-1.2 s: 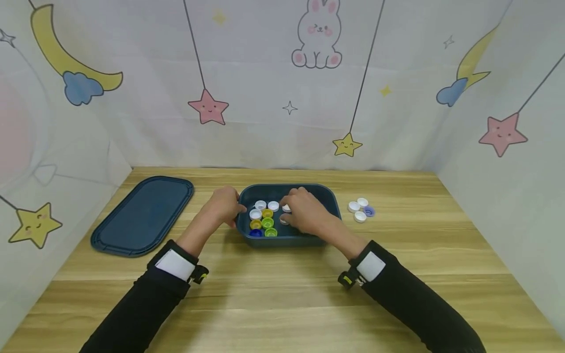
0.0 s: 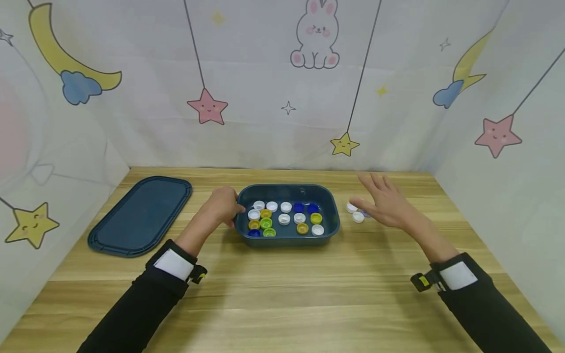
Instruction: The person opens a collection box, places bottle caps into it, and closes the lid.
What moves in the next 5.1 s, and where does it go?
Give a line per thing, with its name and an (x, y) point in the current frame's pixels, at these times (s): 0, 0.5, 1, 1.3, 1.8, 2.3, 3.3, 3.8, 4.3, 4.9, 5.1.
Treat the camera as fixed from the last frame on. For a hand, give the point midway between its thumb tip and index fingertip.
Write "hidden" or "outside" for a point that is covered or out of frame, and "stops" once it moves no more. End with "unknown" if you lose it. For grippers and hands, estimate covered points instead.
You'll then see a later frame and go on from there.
light blue bottle cap: (366, 213) (366, 213) (367, 211) (367, 210) (375, 189) (325, 186) (285, 227) stops
right hand: (349, 189) (362, 209) (358, 212) (357, 213) (362, 192) (314, 191) (277, 230) (277, 228) (281, 208) (318, 185) (332, 184)

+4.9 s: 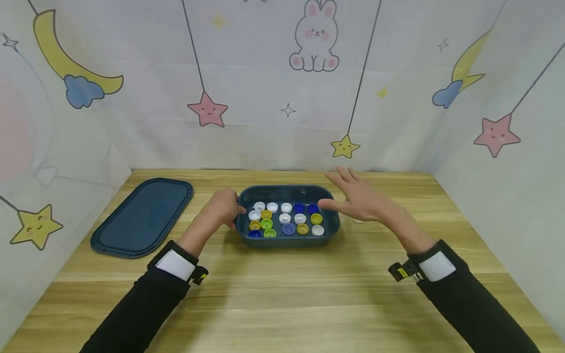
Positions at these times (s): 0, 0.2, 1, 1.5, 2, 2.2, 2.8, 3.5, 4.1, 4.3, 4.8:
white bottle cap: (360, 202) (360, 202) (360, 202) (360, 202) (364, 187) (358, 183) (309, 188) (277, 216) (276, 221) stops
right hand: (318, 187) (332, 185) (353, 200) (350, 203) (352, 189) (347, 185) (300, 192) (268, 217) (265, 223) stops

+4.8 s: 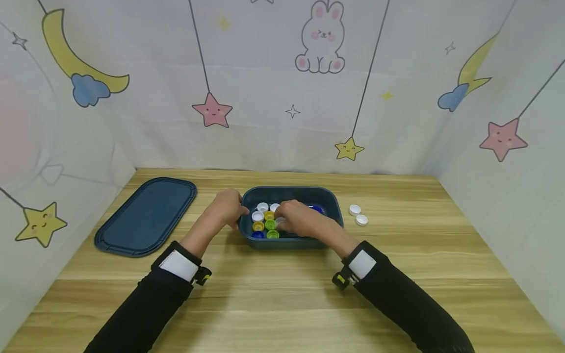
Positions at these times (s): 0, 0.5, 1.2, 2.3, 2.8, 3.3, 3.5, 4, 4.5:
white bottle cap: (355, 210) (355, 210) (355, 210) (355, 210) (352, 207) (341, 189) (323, 192) (286, 218) (281, 225)
right hand: (270, 223) (271, 221) (279, 212) (341, 202) (340, 207) (328, 191) (309, 195) (276, 220) (272, 226)

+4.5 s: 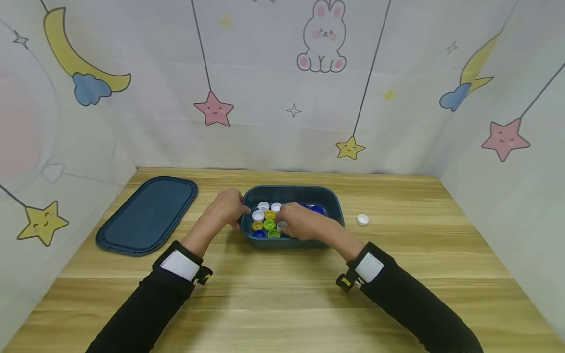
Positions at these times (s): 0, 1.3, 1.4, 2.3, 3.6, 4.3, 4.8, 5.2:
white bottle cap: (363, 219) (363, 219) (363, 219) (363, 219) (363, 204) (323, 202) (298, 218) (295, 222)
right hand: (273, 226) (274, 216) (278, 211) (346, 196) (350, 206) (313, 205) (291, 219) (287, 222)

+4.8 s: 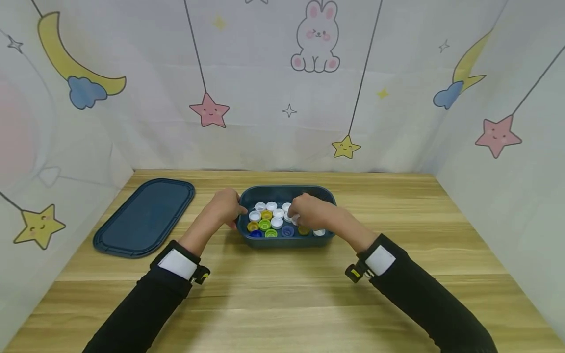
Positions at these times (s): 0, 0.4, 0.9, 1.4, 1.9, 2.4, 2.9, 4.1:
left hand: (240, 211) (240, 210) (240, 211) (241, 211) (241, 210) (240, 210) (240, 210) (216, 190)
right hand: (287, 219) (284, 222) (281, 221) (281, 220) (283, 220) (297, 204) (324, 196) (331, 203)

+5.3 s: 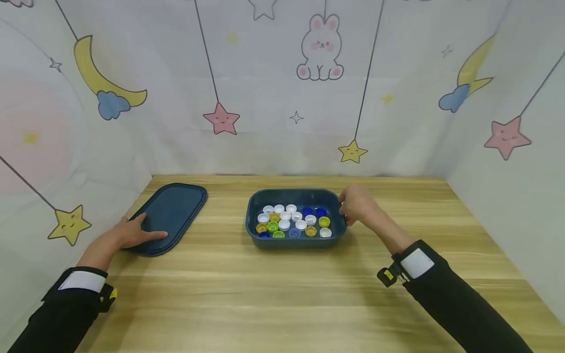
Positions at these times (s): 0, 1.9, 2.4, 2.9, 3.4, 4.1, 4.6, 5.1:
dark blue box lid: (166, 218) (185, 205) (214, 185) (255, 169) (286, 171) (294, 171) (299, 173) (303, 179)
left hand: (153, 222) (152, 196) (181, 182) (215, 173) (243, 176) (260, 188) (235, 151) (244, 170)
right hand: (336, 205) (337, 204) (334, 202) (329, 151) (319, 150) (332, 155) (339, 154) (339, 158)

